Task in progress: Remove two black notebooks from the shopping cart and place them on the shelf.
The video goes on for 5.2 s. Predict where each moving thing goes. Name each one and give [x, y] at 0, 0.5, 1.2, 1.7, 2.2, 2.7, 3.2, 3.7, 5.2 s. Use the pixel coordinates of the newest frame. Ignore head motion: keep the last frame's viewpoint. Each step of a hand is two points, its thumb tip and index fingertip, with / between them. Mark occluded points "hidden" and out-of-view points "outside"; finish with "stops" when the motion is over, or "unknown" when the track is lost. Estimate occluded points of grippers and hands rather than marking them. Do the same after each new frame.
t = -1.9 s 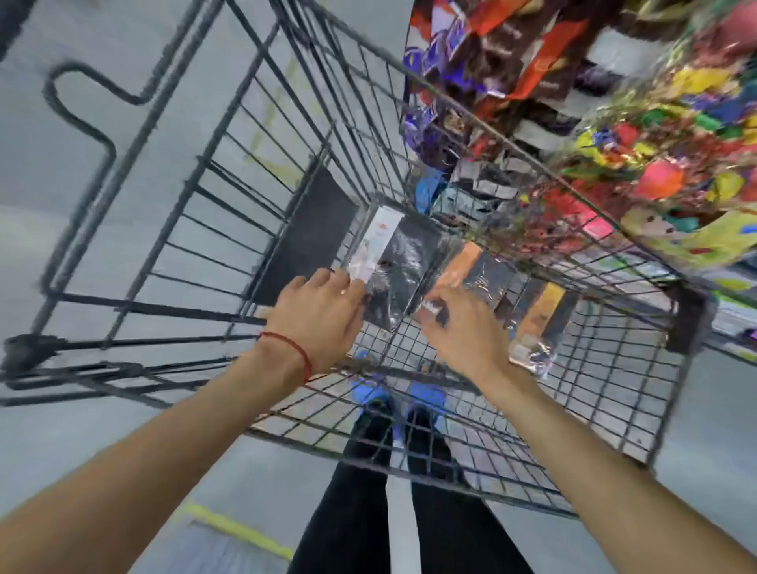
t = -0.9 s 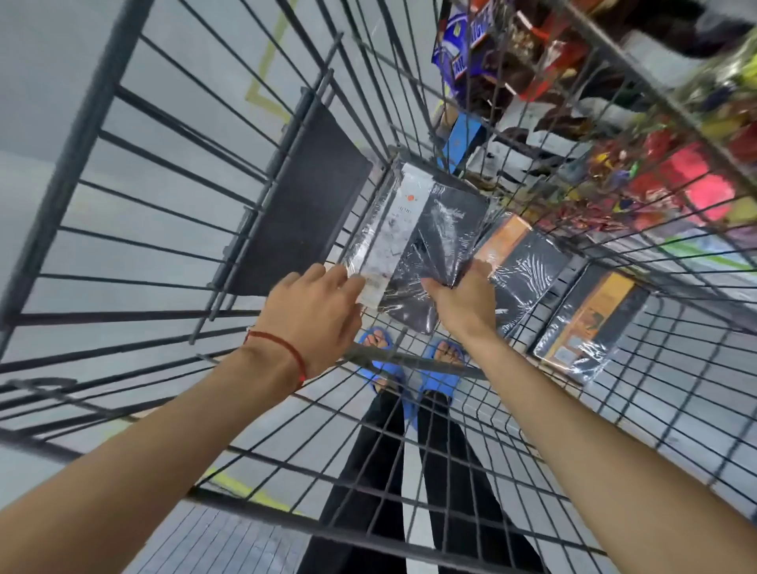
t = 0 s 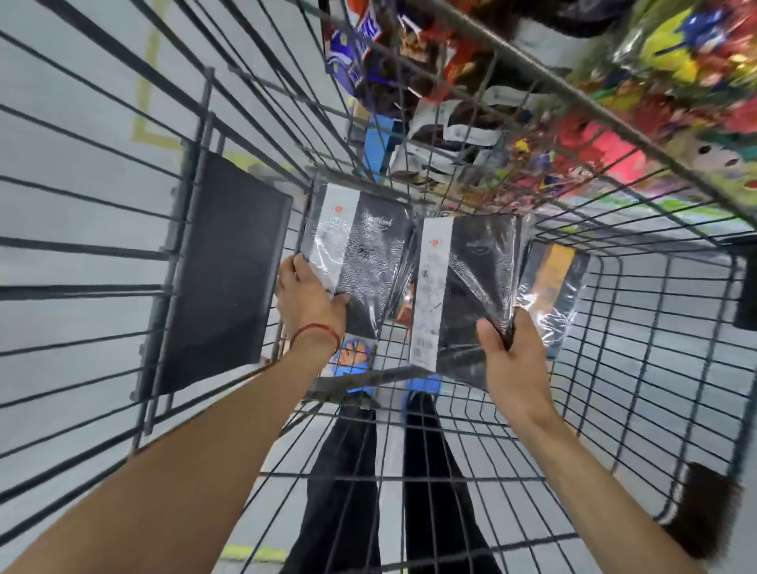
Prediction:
black notebook with white band: [466, 296] [460, 298] [453, 300] [541, 386] outside hidden outside outside outside
black notebook with white band: [358, 258] [360, 262] [363, 272] [368, 365] hidden hidden hidden hidden hidden
left hand: [345, 292]/[294, 255] [352, 298]/[301, 265] [338, 289]/[313, 270] [317, 334]/[299, 308] outside/[692, 529] unknown
right hand: [484, 320]/[485, 318] [471, 319]/[472, 320] [472, 322]/[489, 315] [567, 400]/[566, 375] outside outside outside outside outside

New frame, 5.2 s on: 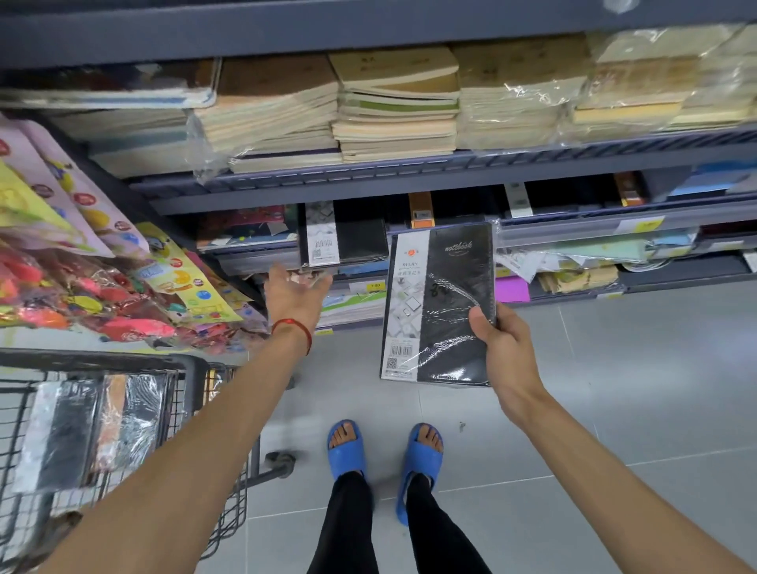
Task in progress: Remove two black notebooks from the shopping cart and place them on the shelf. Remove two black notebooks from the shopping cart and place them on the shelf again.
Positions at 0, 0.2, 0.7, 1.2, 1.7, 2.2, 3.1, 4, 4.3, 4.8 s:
black notebook with white band: [439, 304] [422, 305] [372, 278] [344, 247] [343, 240] [341, 221] stops
left hand: [335, 273]/[295, 266] [373, 325]/[368, 310] [363, 328]/[337, 285] [341, 302]/[302, 250] [331, 289]/[307, 257] [326, 244]/[293, 226] [305, 301]/[296, 273] outside outside outside
right hand: [472, 311]/[461, 305] [454, 311]/[443, 306] [390, 358]/[397, 276] [359, 292]/[385, 238] [370, 286]/[381, 241] [367, 246]/[387, 215] [368, 299]/[376, 282] outside outside outside

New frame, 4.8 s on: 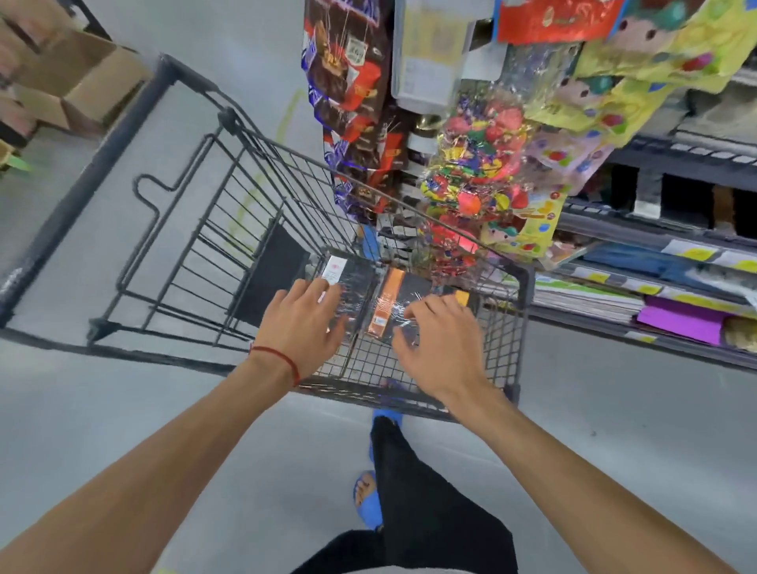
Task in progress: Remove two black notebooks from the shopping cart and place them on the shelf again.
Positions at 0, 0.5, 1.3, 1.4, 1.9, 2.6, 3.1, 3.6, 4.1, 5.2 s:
black notebook with white band: [347, 285] [347, 285] [347, 285] [340, 294] [337, 293] [391, 296] [394, 300] [390, 301] [413, 311] outside
black notebook with white band: hidden hidden hidden hidden hidden [344, 292] [348, 299] [340, 296] [350, 287] [657, 333]
left hand: [343, 315]/[333, 295] [312, 304]/[309, 296] [298, 322]/[297, 317] [298, 321]/[297, 316] [299, 324]/[298, 318] [324, 317]/[320, 297] [344, 318]/[318, 297] [328, 304]/[319, 293] [336, 288]/[327, 272] [633, 321]/[626, 307]
right hand: [398, 325]/[408, 320] [355, 304]/[358, 299] [338, 322]/[357, 309] [338, 320]/[352, 314] [334, 311]/[353, 308] [408, 323]/[415, 305] [409, 328]/[416, 315] [403, 339]/[418, 321] [427, 355]/[435, 333] outside

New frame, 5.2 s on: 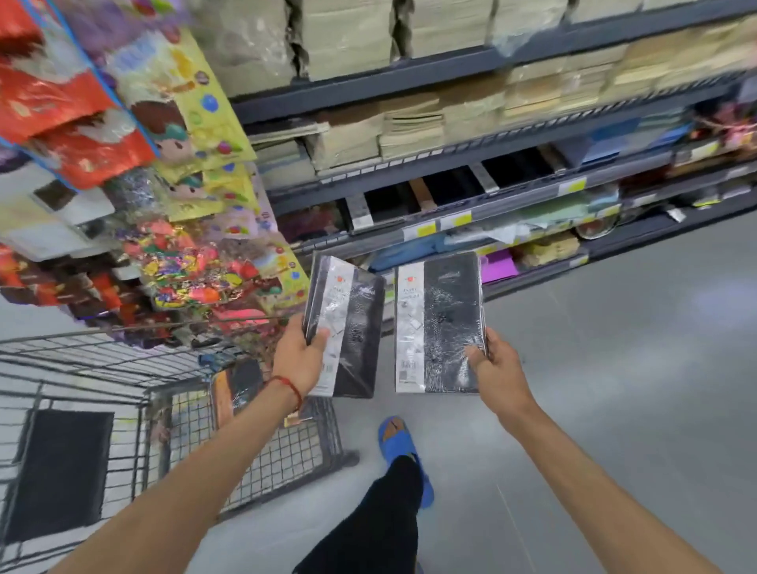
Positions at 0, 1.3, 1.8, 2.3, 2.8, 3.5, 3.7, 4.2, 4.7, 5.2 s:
black notebook with white band: [440, 324] [396, 223] [383, 214] [383, 203] [383, 203] hidden hidden hidden hidden hidden
black notebook with white band: [345, 328] [353, 276] [348, 280] [346, 277] [370, 252] [394, 230] [391, 226] [385, 219] [378, 212] [377, 210]
left hand: [323, 330]/[319, 320] [341, 286]/[336, 284] [335, 289]/[329, 287] [332, 288]/[319, 280] [381, 281]/[350, 247] [401, 276]/[372, 237] [394, 264]/[359, 238] [385, 247]/[357, 232] [374, 229]/[343, 222] [373, 221]/[342, 217]
right hand: [469, 351]/[459, 337] [411, 280]/[412, 234] [395, 242]/[403, 216] [395, 259]/[401, 241] [392, 303]/[382, 257] [406, 272]/[410, 227] [404, 258]/[415, 227] [403, 243]/[407, 218] [401, 224]/[400, 203] [405, 220]/[409, 201]

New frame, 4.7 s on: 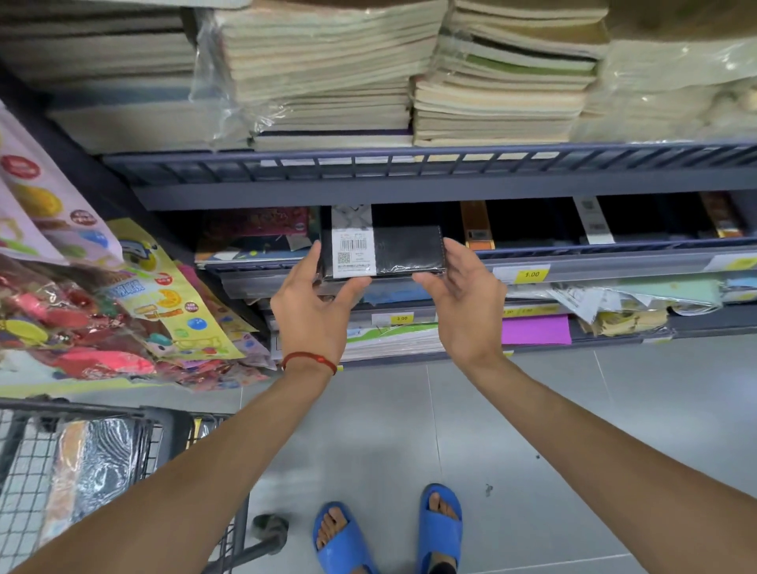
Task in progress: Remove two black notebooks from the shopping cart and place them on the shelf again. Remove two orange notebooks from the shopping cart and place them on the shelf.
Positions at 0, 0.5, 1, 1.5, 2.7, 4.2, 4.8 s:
black notebook with orange band: [90, 473] [90, 473] [90, 473] [90, 473] [90, 473] [62, 486] outside
left hand: [366, 274]/[313, 241] [369, 258]/[315, 231] [349, 322]/[322, 287] outside outside [31, 522]/[7, 505] outside
right hand: [422, 276]/[430, 237] [432, 266]/[450, 230] [432, 353]/[441, 320] outside/[466, 524] outside [39, 553]/[74, 529] [39, 518]/[134, 480]

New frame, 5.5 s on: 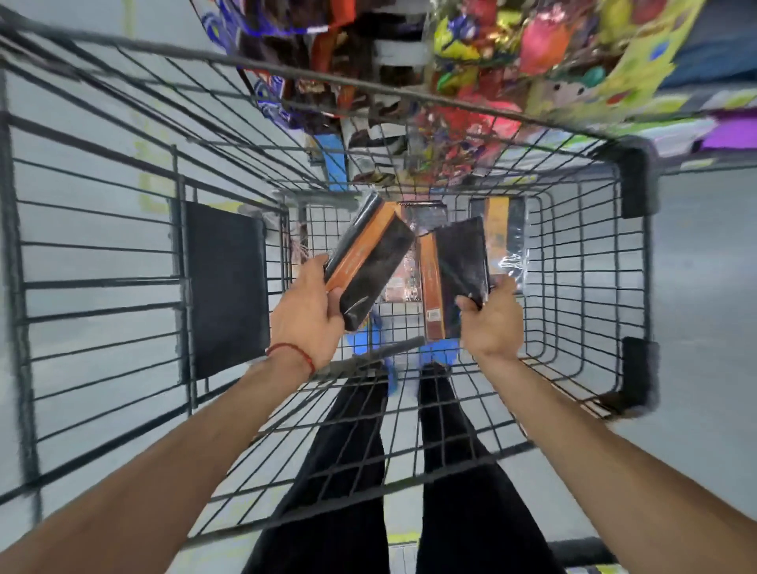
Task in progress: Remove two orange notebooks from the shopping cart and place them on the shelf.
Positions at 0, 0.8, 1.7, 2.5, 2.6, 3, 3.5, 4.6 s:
black notebook with orange band: [369, 259] outside outside outside outside outside outside outside
black notebook with orange band: [454, 278] outside outside outside outside outside outside outside
left hand: [333, 287]/[326, 259] [740, 400]/[700, 360] outside outside outside outside outside outside
right hand: [467, 299]/[488, 284] outside outside outside outside outside outside outside

